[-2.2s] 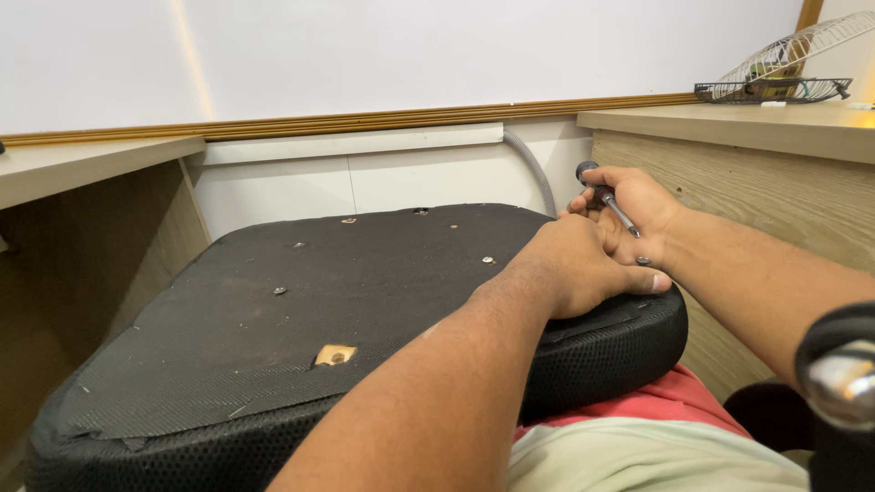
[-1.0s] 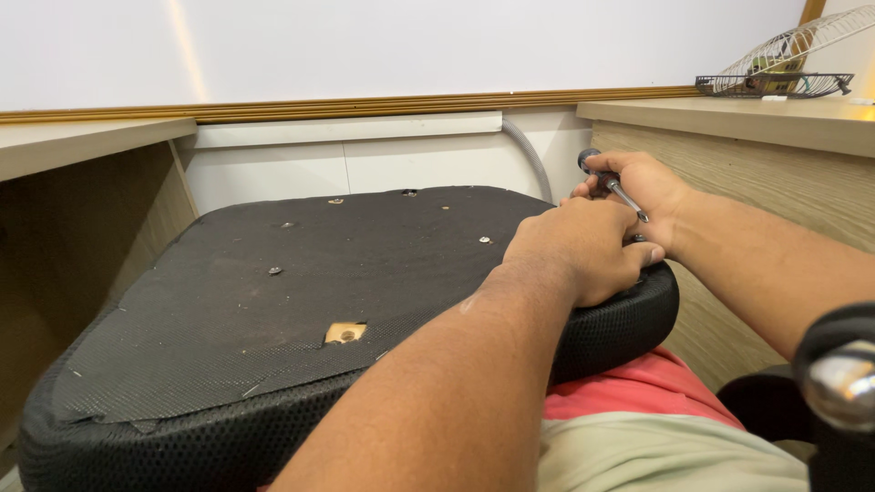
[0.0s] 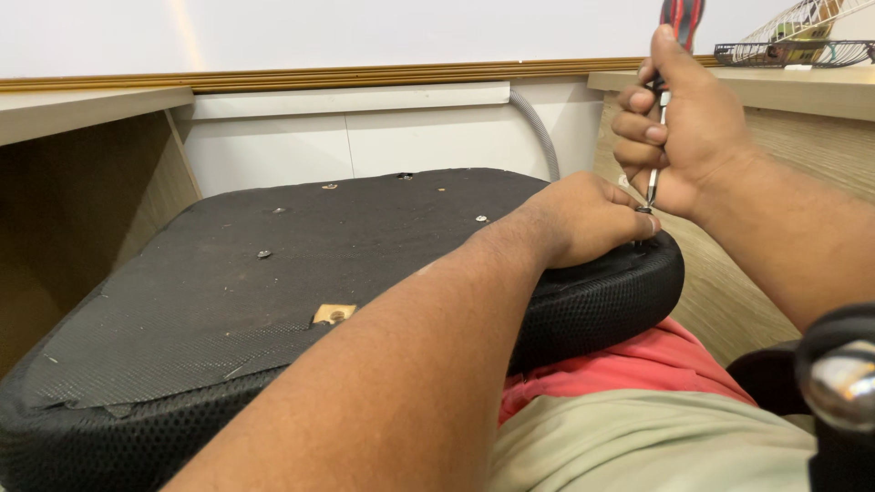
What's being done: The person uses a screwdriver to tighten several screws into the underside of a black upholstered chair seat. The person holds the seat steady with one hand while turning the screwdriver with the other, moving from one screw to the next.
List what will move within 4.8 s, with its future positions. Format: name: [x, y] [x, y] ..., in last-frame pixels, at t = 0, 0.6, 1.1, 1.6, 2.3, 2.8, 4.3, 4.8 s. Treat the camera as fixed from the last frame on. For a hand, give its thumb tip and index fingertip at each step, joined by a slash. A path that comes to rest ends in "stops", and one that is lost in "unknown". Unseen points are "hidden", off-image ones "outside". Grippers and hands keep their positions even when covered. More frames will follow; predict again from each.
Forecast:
red and black screwdriver: [666, 90] [647, 93] [649, 86] [645, 86] [638, 93] [627, 95] [608, 145] [620, 145]
left hand: [663, 232]/[649, 234] [662, 233]/[636, 231] [669, 230]/[649, 233] [669, 229]/[626, 222] [668, 242]/[628, 235] [666, 228]/[632, 232] [665, 244]/[654, 237] [664, 185]/[628, 190]
right hand: [668, 29]/[650, 77] [643, 27]/[626, 88] [626, 37]/[647, 104] [611, 54]/[635, 105] [605, 50]/[623, 86] [610, 51]/[601, 84] [582, 123]/[593, 150] [595, 116]/[604, 145]

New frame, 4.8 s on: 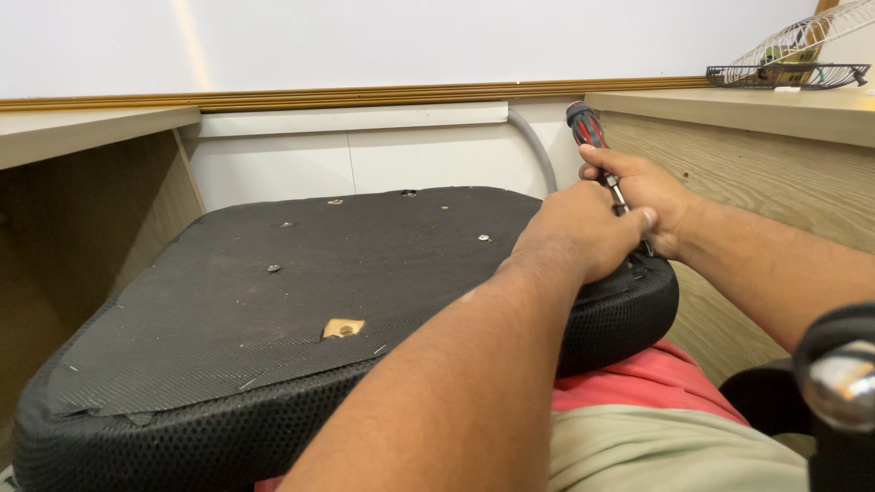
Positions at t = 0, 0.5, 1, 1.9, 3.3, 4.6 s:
red and black screwdriver: [608, 176] [580, 195] [519, 211] [451, 212] [442, 227] [470, 245]
black upholstered chair seat: [358, 277] [362, 296] [379, 327] [378, 339] [381, 375] [394, 389]
left hand: [650, 217]/[617, 219] [521, 212]/[507, 216] [502, 270]/[493, 267] [476, 253]/[475, 250] [435, 261]/[432, 247] [418, 239]/[419, 222]
right hand: [585, 149]/[594, 176] [553, 170]/[559, 191] [495, 199]/[502, 217] [447, 205]/[444, 228] [432, 221]/[431, 240] [462, 253]/[470, 263]

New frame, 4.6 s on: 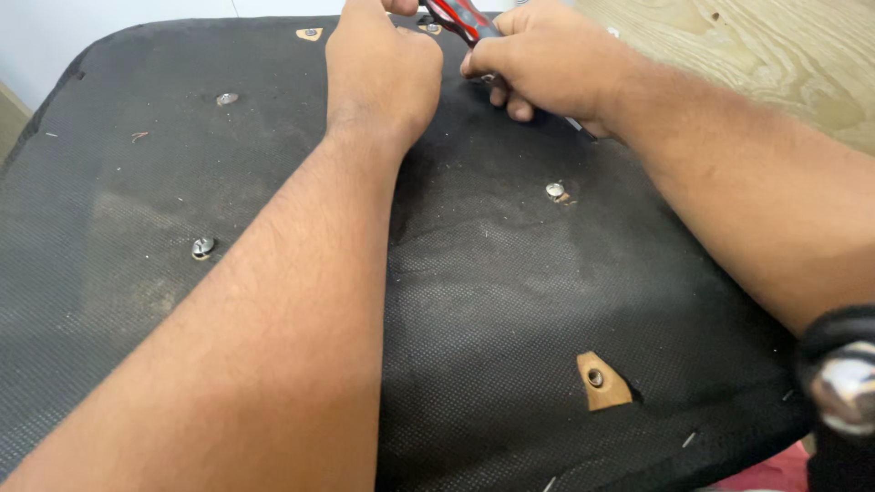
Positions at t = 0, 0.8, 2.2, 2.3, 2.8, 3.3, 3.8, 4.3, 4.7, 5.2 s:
red and black screwdriver: [499, 55] [491, 160] stops
black upholstered chair seat: [383, 253] [369, 239] [391, 193] [389, 190] [383, 196] [379, 201] [379, 200] [375, 221] stops
long dark screw: hidden hidden outside outside outside [477, 8] [466, 25] [464, 41] [472, 50] [459, 65]
left hand: [404, 39]/[404, 7] [386, 5]/[388, 2] [397, 43]/[401, 24] [395, 35]/[400, 28] [413, 56]/[404, 35] [436, 57]/[409, 53] [425, 68]/[403, 56] [411, 89]/[402, 98] [407, 97]/[402, 96] [411, 89]/[401, 85]
right hand: [472, 67]/[481, 82] [403, 48]/[407, 23] outside [474, 19]/outside [473, 19]/outside [474, 20]/outside [467, 21]/[465, 2] [471, 26]/[461, 11] [481, 46]/[478, 31] [476, 65]/[455, 33]

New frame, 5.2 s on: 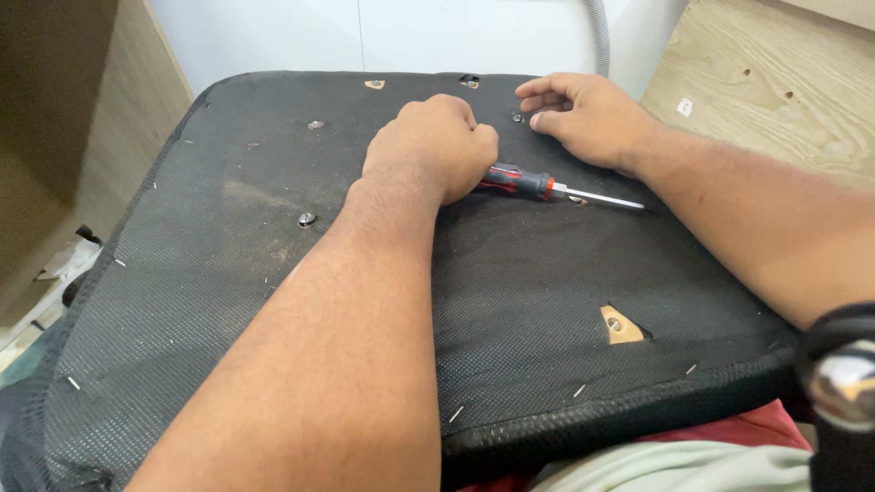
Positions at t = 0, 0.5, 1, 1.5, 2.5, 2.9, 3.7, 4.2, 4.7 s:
red and black screwdriver: [550, 187] [509, 145] [579, 36] outside outside outside outside outside outside
black upholstered chair seat: [424, 239] [424, 234] [427, 241] [427, 253] [439, 248] [438, 245] [436, 249] stops
long dark screw: [517, 118] [517, 118] [517, 118] [519, 109] [525, 93] [527, 87] [531, 89] [528, 97] [527, 99]
left hand: [475, 134]/[464, 130] [417, 95]/[397, 106] [464, 147]/[446, 130] [509, 131]/[503, 117] [520, 129]/[508, 124] [524, 122]/[510, 112] [524, 125]/[513, 116] [521, 126]/[514, 120] [518, 129]/[512, 125]
right hand: [530, 120]/[515, 92] [537, 153]/[522, 145] [564, 75]/[560, 69] [529, 61]/[528, 51] [523, 70]/[509, 64] [532, 62]/[524, 49] [530, 62]/[530, 57] [531, 70]/[534, 65] [525, 75]/[535, 65]

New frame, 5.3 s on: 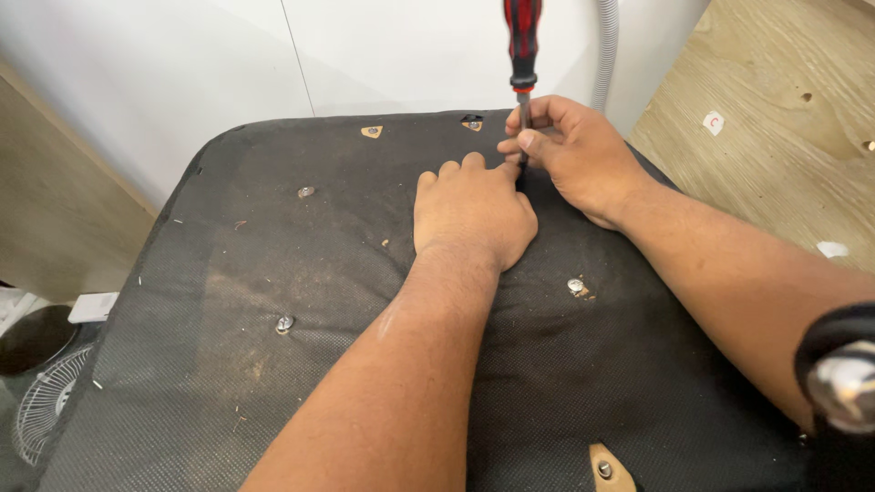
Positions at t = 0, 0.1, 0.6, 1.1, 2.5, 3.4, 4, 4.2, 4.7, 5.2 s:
right hand: [520, 135]/[509, 127] [524, 135]/[522, 124] [526, 129]/[518, 122] [518, 130]/[523, 119] [512, 129]/[515, 114] [513, 128]/[498, 115] [510, 139]/[506, 123] [508, 131]/[500, 111] [520, 130]/[508, 110] [515, 137]/[510, 124]

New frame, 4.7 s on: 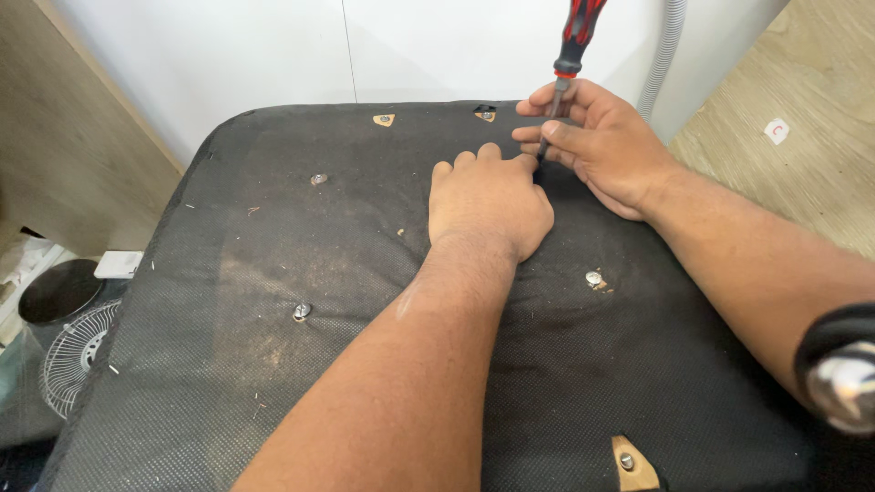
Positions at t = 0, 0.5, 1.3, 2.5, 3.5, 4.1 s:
red and black screwdriver: [565, 78] [548, 79] [546, 83] [557, 85] [563, 77] [585, 78]
black upholstered chair seat: [444, 318] [446, 321] [445, 320] [444, 323] [443, 321] [432, 295]
long dark screw: [540, 160] [541, 157] [540, 160] [544, 162] [544, 162] [515, 151]
left hand: [528, 188]/[521, 176] [531, 186]/[527, 162] [530, 188]/[525, 170] [532, 189]/[528, 171] [531, 189]/[523, 173] [554, 200]/[536, 174]
right hand: [545, 124]/[534, 103] [539, 131]/[535, 118] [535, 130]/[537, 117] [540, 125]/[538, 113] [548, 128]/[538, 109] [559, 128]/[562, 109]

